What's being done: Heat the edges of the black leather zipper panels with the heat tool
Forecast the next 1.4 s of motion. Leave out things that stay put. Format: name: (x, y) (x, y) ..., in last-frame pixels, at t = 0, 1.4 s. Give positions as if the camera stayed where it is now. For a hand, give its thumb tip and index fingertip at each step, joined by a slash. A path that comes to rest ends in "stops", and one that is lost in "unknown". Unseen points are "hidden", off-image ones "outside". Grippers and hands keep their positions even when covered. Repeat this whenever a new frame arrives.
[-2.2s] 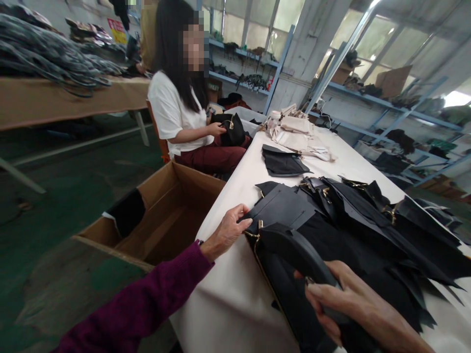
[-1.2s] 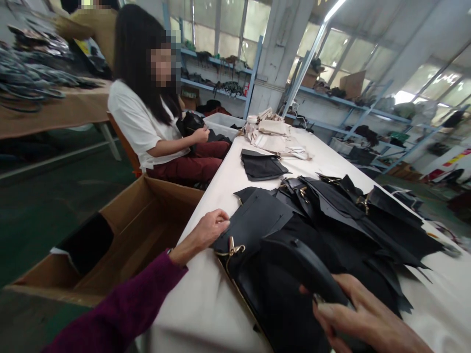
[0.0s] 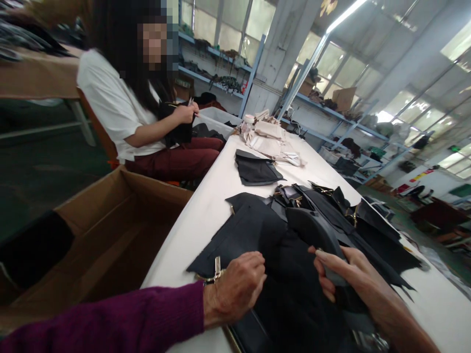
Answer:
black handheld heat tool: (327, 253) (381, 294)
black leather panel with gold zipper: (247, 263) (251, 285)
left hand: (263, 271)/(269, 263) (234, 228)/(235, 233)
right hand: (315, 253)/(319, 272) (364, 300)/(365, 326)

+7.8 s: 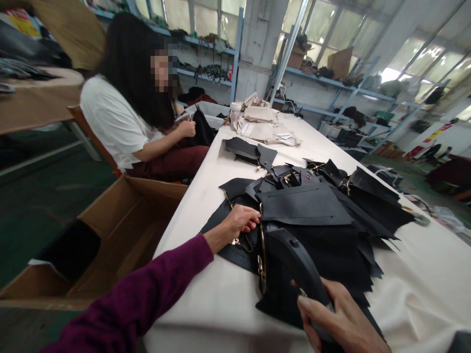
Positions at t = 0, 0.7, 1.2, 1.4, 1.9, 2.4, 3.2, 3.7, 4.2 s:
black handheld heat tool: (306, 277) (296, 252) (306, 263) (310, 267) (323, 281) (362, 278) (390, 333) (392, 340) (364, 352)
black leather panel with gold zipper: (298, 245) (301, 242) (303, 248) (307, 249) (316, 259) (306, 255) (310, 281) (317, 282) (334, 293)
left hand: (261, 215)/(261, 220) (260, 220)/(264, 220) (266, 228)/(269, 226) (272, 218)/(275, 222) (276, 221)/(274, 225) (271, 220)/(261, 222) (263, 245)/(259, 250) (288, 257)/(278, 265) (299, 277)/(299, 282)
right hand: (296, 293)/(302, 310) (286, 263)/(287, 268) unknown

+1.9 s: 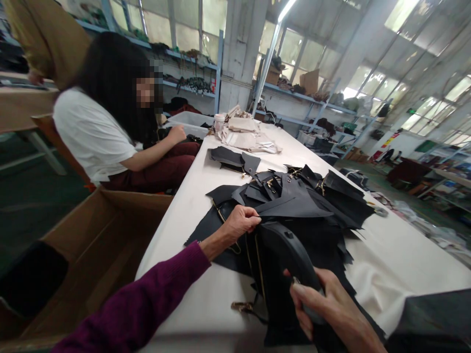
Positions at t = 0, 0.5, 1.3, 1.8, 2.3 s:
black handheld heat tool: (298, 265) (324, 256) (347, 296) (349, 302) (330, 315)
black leather panel with gold zipper: (294, 250) (286, 247) (292, 271) (297, 271) (309, 276)
left hand: (260, 221)/(258, 224) (255, 220)/(247, 223) (249, 244)/(247, 250) (272, 252)/(264, 260) (281, 267)/(282, 271)
right hand: (288, 280)/(286, 284) (310, 267)/(307, 280) (339, 316)/(329, 323) (344, 329)/(325, 324) (328, 335)/(320, 339)

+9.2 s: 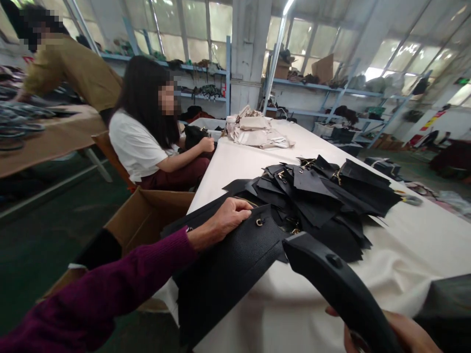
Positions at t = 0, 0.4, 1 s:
black handheld heat tool: hidden (304, 274) (306, 260)
left hand: (253, 216)/(256, 218) (254, 227)/(256, 230) (250, 231)/(258, 227)

